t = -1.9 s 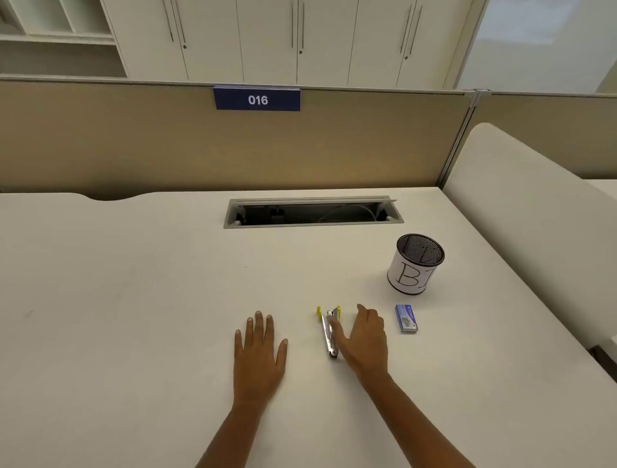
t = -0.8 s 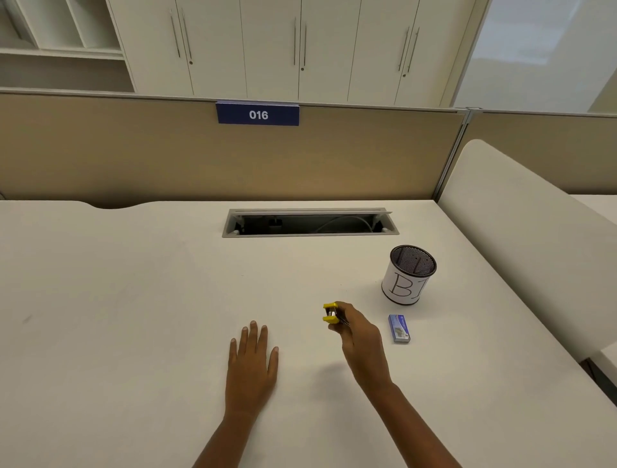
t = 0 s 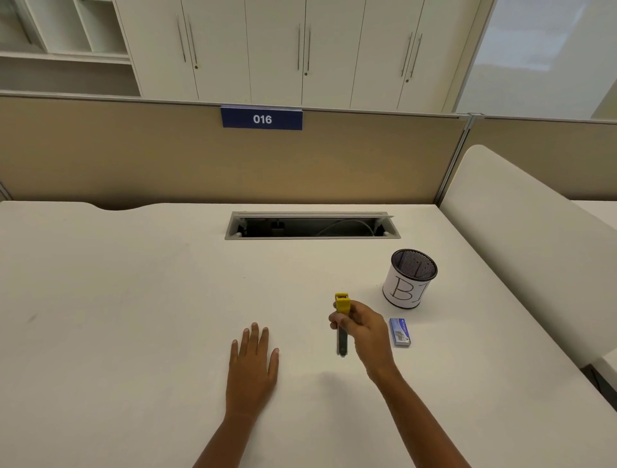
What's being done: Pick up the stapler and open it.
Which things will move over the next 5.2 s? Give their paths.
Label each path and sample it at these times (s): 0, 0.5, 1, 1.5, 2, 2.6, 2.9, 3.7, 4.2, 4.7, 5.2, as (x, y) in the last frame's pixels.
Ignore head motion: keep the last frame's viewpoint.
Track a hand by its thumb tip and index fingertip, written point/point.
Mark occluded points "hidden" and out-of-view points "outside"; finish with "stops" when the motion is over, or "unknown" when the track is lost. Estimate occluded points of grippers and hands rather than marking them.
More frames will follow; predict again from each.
metal stapler with yellow tips: (342, 323) (332, 338) (323, 339) (305, 319) (305, 333) (298, 338) (293, 324) (271, 314) (294, 320) (322, 327) (323, 336)
left hand: (272, 340)/(265, 358) (298, 319)/(318, 320) (315, 316)/(330, 328) (314, 314)/(315, 306) (303, 307)/(311, 305) (279, 305)/(301, 311) (272, 291)/(292, 297) (255, 279)/(289, 287) (275, 282)/(319, 289) (312, 290)/(337, 304) (311, 307)/(336, 320)
right hand: (338, 316)/(332, 310) (339, 319)/(315, 321) (326, 319)/(317, 302) (311, 344)/(311, 304) (310, 346)/(311, 315) (310, 344)/(301, 338) (325, 331)/(314, 328) (353, 320)/(341, 318) (331, 313)/(318, 316) (314, 310)/(326, 289) (317, 317)/(327, 304)

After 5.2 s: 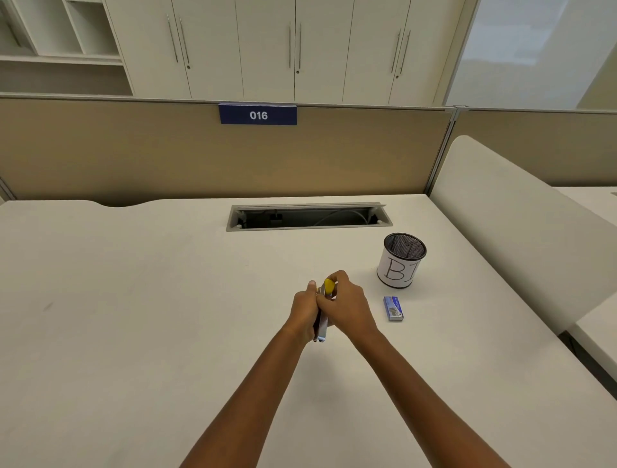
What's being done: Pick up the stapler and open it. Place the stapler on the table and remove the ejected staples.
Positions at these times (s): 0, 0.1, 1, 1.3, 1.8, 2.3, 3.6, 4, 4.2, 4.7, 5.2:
metal stapler with yellow tips: (323, 310) (324, 309) (306, 309) (303, 326) (314, 331) (315, 333) (314, 335) (323, 335) (324, 335) (332, 307) (342, 312)
left hand: (311, 285)/(334, 296) (311, 285)/(333, 294) (273, 273)/(288, 278) (284, 273)/(306, 281) (309, 278)/(326, 290) (306, 279)/(328, 289) (296, 279)/(320, 288) (299, 276)/(324, 283) (298, 279)/(321, 284) (301, 288)/(327, 286) (297, 293)/(323, 289)
right hand: (317, 292)/(325, 281) (321, 290)/(328, 280) (318, 329)/(327, 325) (325, 316)/(317, 309) (322, 294)/(306, 271) (317, 303)/(309, 289) (304, 315)/(306, 322) (313, 318)/(318, 315) (315, 320)/(313, 327) (330, 311)/(337, 312) (342, 309)/(344, 310)

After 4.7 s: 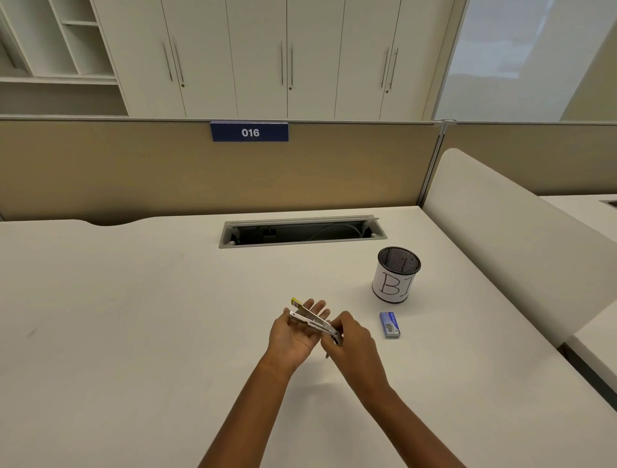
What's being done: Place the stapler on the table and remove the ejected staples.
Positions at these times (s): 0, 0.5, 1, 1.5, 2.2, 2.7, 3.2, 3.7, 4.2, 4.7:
metal stapler with yellow tips: (326, 327) (337, 331) (346, 336) (347, 342) (324, 359) (293, 365) (297, 365) (297, 368) stops
left hand: (295, 307)/(321, 305) (290, 312)/(316, 308) (299, 328)/(311, 318) (301, 339)/(308, 320) (318, 324)/(320, 332) (285, 331)/(283, 338) (289, 335)/(285, 343) (291, 336)/(286, 344) (286, 336)/(283, 337) (286, 335)/(285, 340)
right hand: (324, 331)/(331, 332) (337, 328)/(339, 329) (345, 332)/(347, 334) (343, 338)/(346, 340) (316, 336)/(314, 350) (319, 355)/(307, 354) (321, 359)/(319, 360) (325, 378)/(329, 375) (314, 364)/(311, 363) (326, 363)/(321, 364)

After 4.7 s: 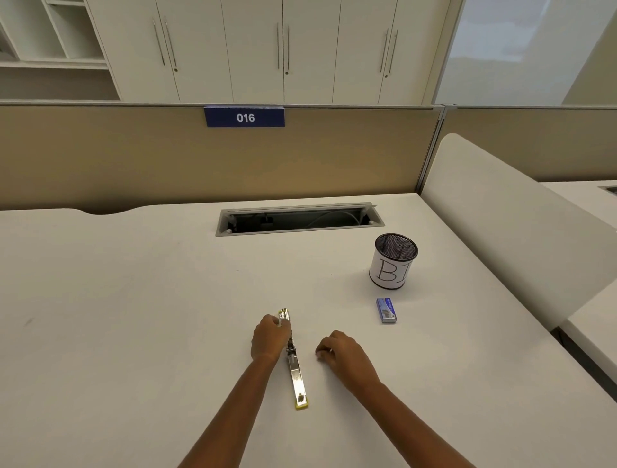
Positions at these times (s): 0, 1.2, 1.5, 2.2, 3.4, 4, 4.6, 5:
tiny loose staples: (312, 356) (312, 356) (312, 356) (312, 356) (316, 341) hidden hidden hidden
left hand: (284, 321)/(282, 326) (267, 330)/(268, 326) (263, 336)/(267, 330) (275, 357)/(269, 357) (273, 342)/(266, 321) (272, 347)/(267, 329) (273, 354)/(269, 346) (273, 358)/(268, 361)
right hand: (323, 348)/(319, 349) (329, 346)/(329, 348) (350, 327)/(349, 332) (405, 240)/(402, 241) (321, 343)/(324, 343) (390, 248)/(390, 255) (400, 253)/(395, 253) (369, 319)/(384, 305)

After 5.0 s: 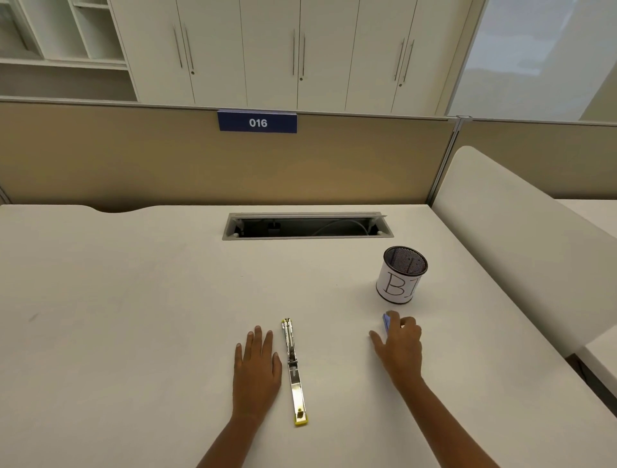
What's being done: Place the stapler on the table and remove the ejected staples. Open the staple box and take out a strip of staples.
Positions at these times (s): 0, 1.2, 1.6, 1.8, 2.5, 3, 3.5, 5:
small blue staple box: (389, 323) (308, 318) (299, 321) (292, 317) (289, 320) (290, 323) (290, 322) (310, 322)
strip of staples: hidden hidden hidden hidden hidden (304, 327) hidden (303, 341)
left hand: (273, 370)/(269, 371) (295, 302)/(312, 304) (282, 300)/(296, 300) (276, 297)/(289, 297) (270, 296)/(286, 298) (274, 298)/(289, 303) (273, 301)/(291, 309) (300, 304)/(320, 300)
right hand: (375, 334)/(390, 320) (297, 316)/(306, 304) (289, 323)/(296, 315) (291, 334)/(297, 320) (300, 338)/(295, 321) (304, 331)/(301, 331) (295, 360)/(293, 354) (307, 343)/(307, 337)

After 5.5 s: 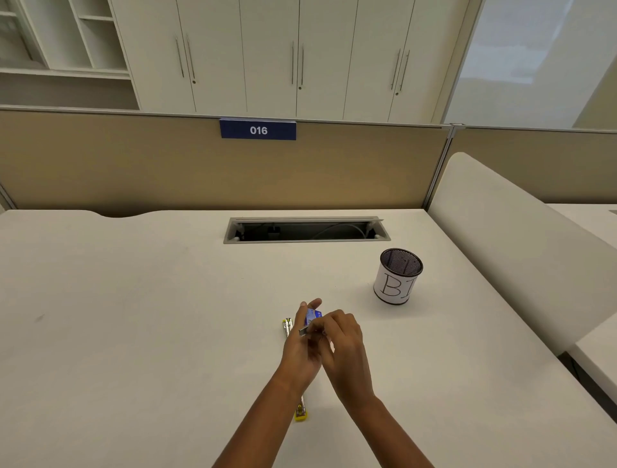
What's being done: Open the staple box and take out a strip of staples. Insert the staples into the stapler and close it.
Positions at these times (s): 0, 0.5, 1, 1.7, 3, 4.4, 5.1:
small blue staple box: (313, 319) (316, 326) (323, 341) (364, 324) (392, 319) stops
strip of staples: (306, 330) hidden hidden (323, 315) (325, 324) (305, 348) (308, 348)
left hand: (305, 305)/(324, 303) (307, 311)/(317, 300) (320, 320)/(334, 317) (319, 308)/(327, 303) (320, 314)/(330, 310) (278, 337)/(286, 337) (293, 345)/(303, 342)
right hand: (319, 334)/(311, 331) (321, 323)/(321, 322) (326, 325)/(327, 320) (365, 330)/(369, 323) (326, 323)/(320, 325) (305, 348)/(302, 352) (310, 349)/(305, 348)

